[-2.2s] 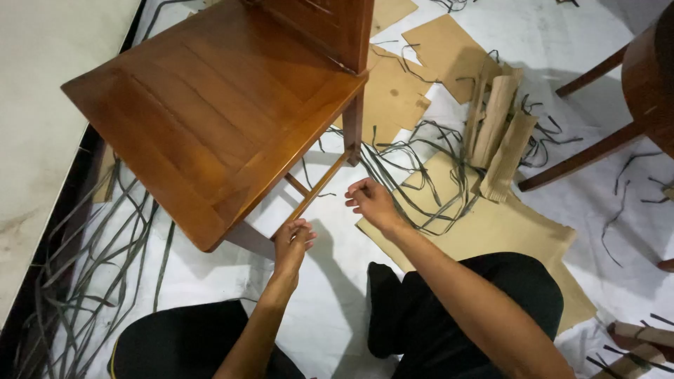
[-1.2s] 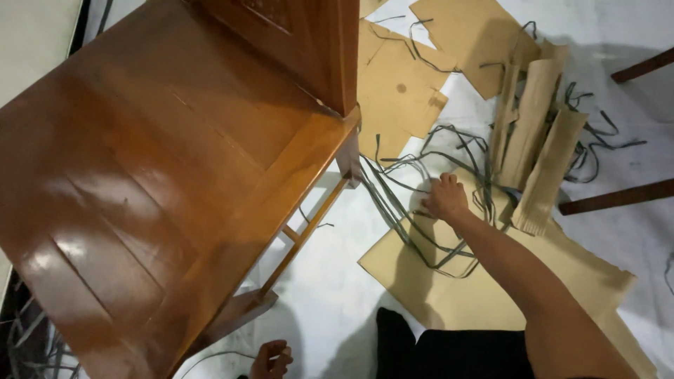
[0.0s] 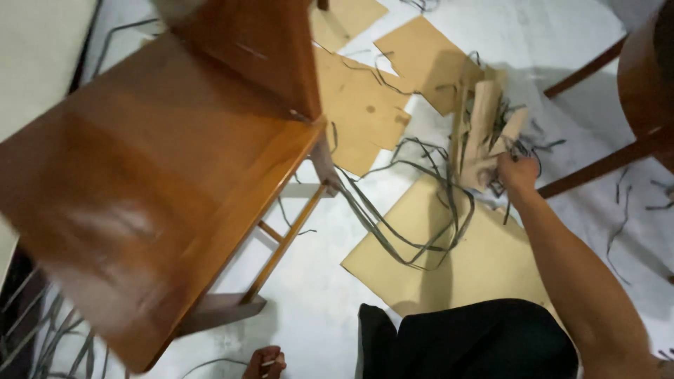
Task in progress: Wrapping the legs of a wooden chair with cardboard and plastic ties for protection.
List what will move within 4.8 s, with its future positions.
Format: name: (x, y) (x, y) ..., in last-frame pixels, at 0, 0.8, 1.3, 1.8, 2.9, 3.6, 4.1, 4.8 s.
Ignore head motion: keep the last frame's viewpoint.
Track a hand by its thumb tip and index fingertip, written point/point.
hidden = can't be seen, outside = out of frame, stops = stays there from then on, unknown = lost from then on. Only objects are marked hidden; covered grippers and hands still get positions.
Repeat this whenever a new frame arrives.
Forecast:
folded cardboard strip: (503, 147) (318, 313) (290, 335) (255, 352) (212, 330) (218, 323) (225, 322) (88, 378)
dark plastic tie: (520, 168) (337, 354) (355, 291) (276, 350) (228, 308) (250, 281) (335, 186) (353, 36)
dark plastic tie: (510, 202) (352, 372) (359, 327) (300, 376) (247, 349) (266, 340) (344, 214) (348, 138)
left hand: (281, 362)/(277, 354) (297, 317)/(312, 295) (301, 356)/(286, 339) (278, 372)/(252, 362) (210, 334)/(169, 317) (210, 326)/(185, 313) (221, 325)/(194, 304) outside/(26, 333)
right hand: (502, 155)/(510, 172) outside (353, 287)/(350, 305) (255, 330)/(247, 332) (211, 309)/(216, 307) (243, 268)/(236, 278) (349, 149)/(341, 149) (354, 43)/(332, 59)

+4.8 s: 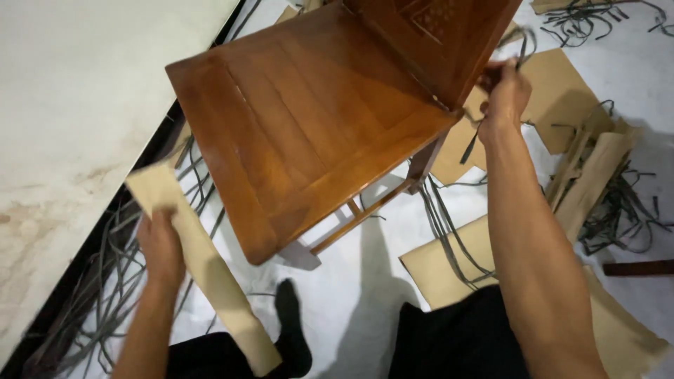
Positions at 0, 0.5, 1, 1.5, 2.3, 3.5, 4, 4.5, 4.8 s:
brown wooden chair: (337, 116) (341, 127) (341, 123) (346, 103) (336, 97) (350, 94) stops
folded cardboard strip: (202, 263) (216, 211) (187, 132) (201, 99) (201, 98) (302, 280) (292, 241) (286, 227) (292, 231)
dark plastic tie: (518, 53) (529, 40) (541, 37) (563, 39) (559, 35) (345, 246) (325, 222) (332, 216) (335, 234)
dark plastic tie: (474, 139) hidden hidden hidden hidden (350, 313) (319, 265) (339, 263) (328, 254)
left hand: (164, 212)/(177, 211) (216, 151)/(212, 160) (203, 133)/(204, 136) (217, 108)/(215, 104) (218, 107)/(220, 106) (333, 262)/(323, 243) (299, 230)/(283, 219) (302, 227)/(282, 204) (302, 224)/(283, 206)
right hand: (516, 59)/(488, 68) (521, 36)/(505, 55) (522, 40)/(516, 72) (541, 49)/(550, 60) (535, 44)/(542, 69) (337, 251)/(337, 241) (309, 217)/(318, 213) (316, 214)/(328, 214) (350, 244)/(350, 245)

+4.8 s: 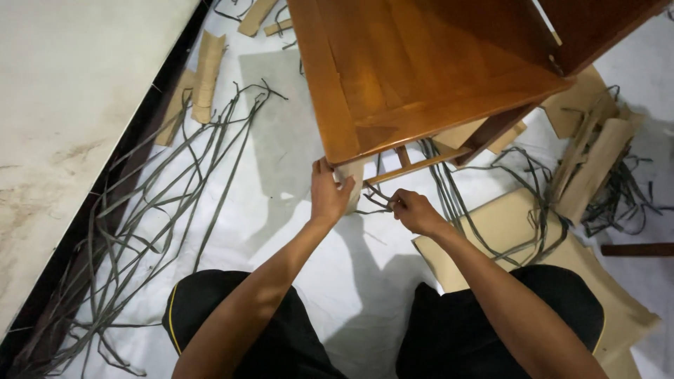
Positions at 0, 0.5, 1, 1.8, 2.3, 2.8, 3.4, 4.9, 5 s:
dark plastic tie: (379, 196) (398, 193) (372, 168) (373, 169) (337, 163) (351, 177) stops
dark plastic tie: (379, 212) (378, 247) stops
left hand: (353, 180)/(334, 161) (345, 182)/(328, 155) (354, 173)/(332, 147) (337, 140)/(349, 147) (332, 158)/(333, 160) (344, 181)/(345, 180) (348, 193)/(349, 193) (344, 181)/(341, 180) (345, 183)/(341, 183)
right hand: (395, 206)/(392, 208) (409, 202)/(407, 205) (375, 169)/(366, 163) (360, 174)/(358, 171) (369, 170)/(373, 175) (359, 182)/(364, 188) (356, 179)/(352, 172) (355, 184)/(350, 185) (356, 182)/(351, 183)

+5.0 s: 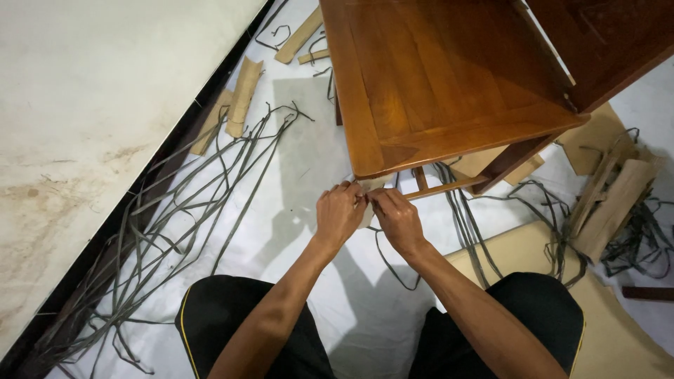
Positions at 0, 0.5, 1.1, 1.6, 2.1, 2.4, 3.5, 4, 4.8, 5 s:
left hand: (362, 200)/(359, 199) (363, 194)/(366, 199) (368, 194)/(367, 196) (352, 188)/(347, 195) (342, 179)/(342, 183) (342, 180)/(343, 183) (346, 180)/(345, 184) (352, 182)/(352, 186) (367, 191)/(365, 192) (366, 189)/(365, 190)
right hand: (374, 199)/(370, 199) (374, 197)/(374, 200) (371, 199)/(374, 201) (384, 194)/(385, 196) (389, 195)/(388, 200) (390, 197)/(390, 192) (380, 201)/(381, 201) (382, 196)/(379, 203) (387, 188)/(376, 204) (388, 191)/(373, 201)

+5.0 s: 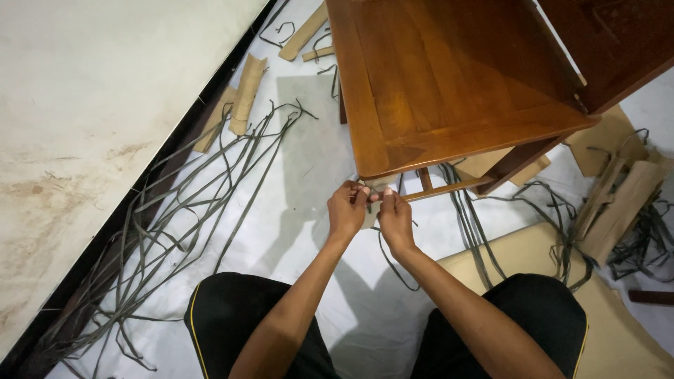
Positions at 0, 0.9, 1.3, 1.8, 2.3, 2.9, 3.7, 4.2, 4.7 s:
right hand: (388, 192)/(373, 202) (373, 200)/(367, 204) (372, 199)/(366, 204) (369, 200)/(366, 208) (373, 195)/(371, 198) (374, 193)/(370, 192) (374, 191)/(371, 191) (376, 191)/(371, 193) (383, 192)/(377, 195)

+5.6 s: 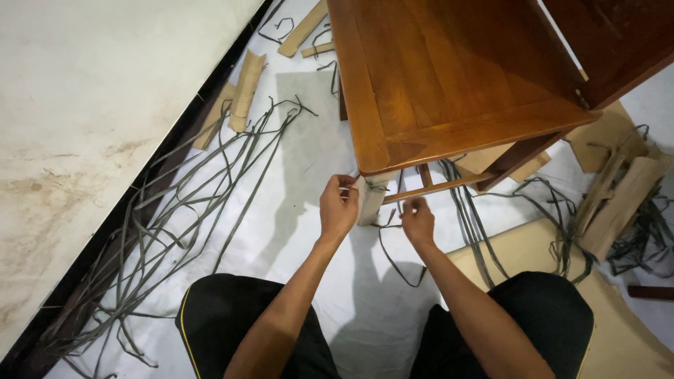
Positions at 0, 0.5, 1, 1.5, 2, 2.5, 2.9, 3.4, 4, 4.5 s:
dark plastic tie: (392, 262) (390, 257) (398, 220) (398, 196) (390, 185) (385, 216) (383, 247) (383, 243) (395, 249) (388, 234)
left hand: (354, 189)/(352, 183) (340, 193)/(340, 188) (346, 193)/(344, 188) (358, 176)/(364, 149) (361, 171)/(361, 161) (355, 199)/(357, 198) (356, 222)/(361, 223) (367, 228)/(367, 229) (385, 227)/(382, 229) (370, 214)/(369, 206)
right hand: (405, 201)/(407, 203) (386, 277)/(392, 266) (399, 227)/(395, 229) (397, 176)/(399, 179) (392, 177)/(391, 176) (397, 207)/(393, 207) (395, 227)/(383, 219) (389, 220)/(382, 219) (377, 219)/(373, 218) (382, 218)/(375, 216)

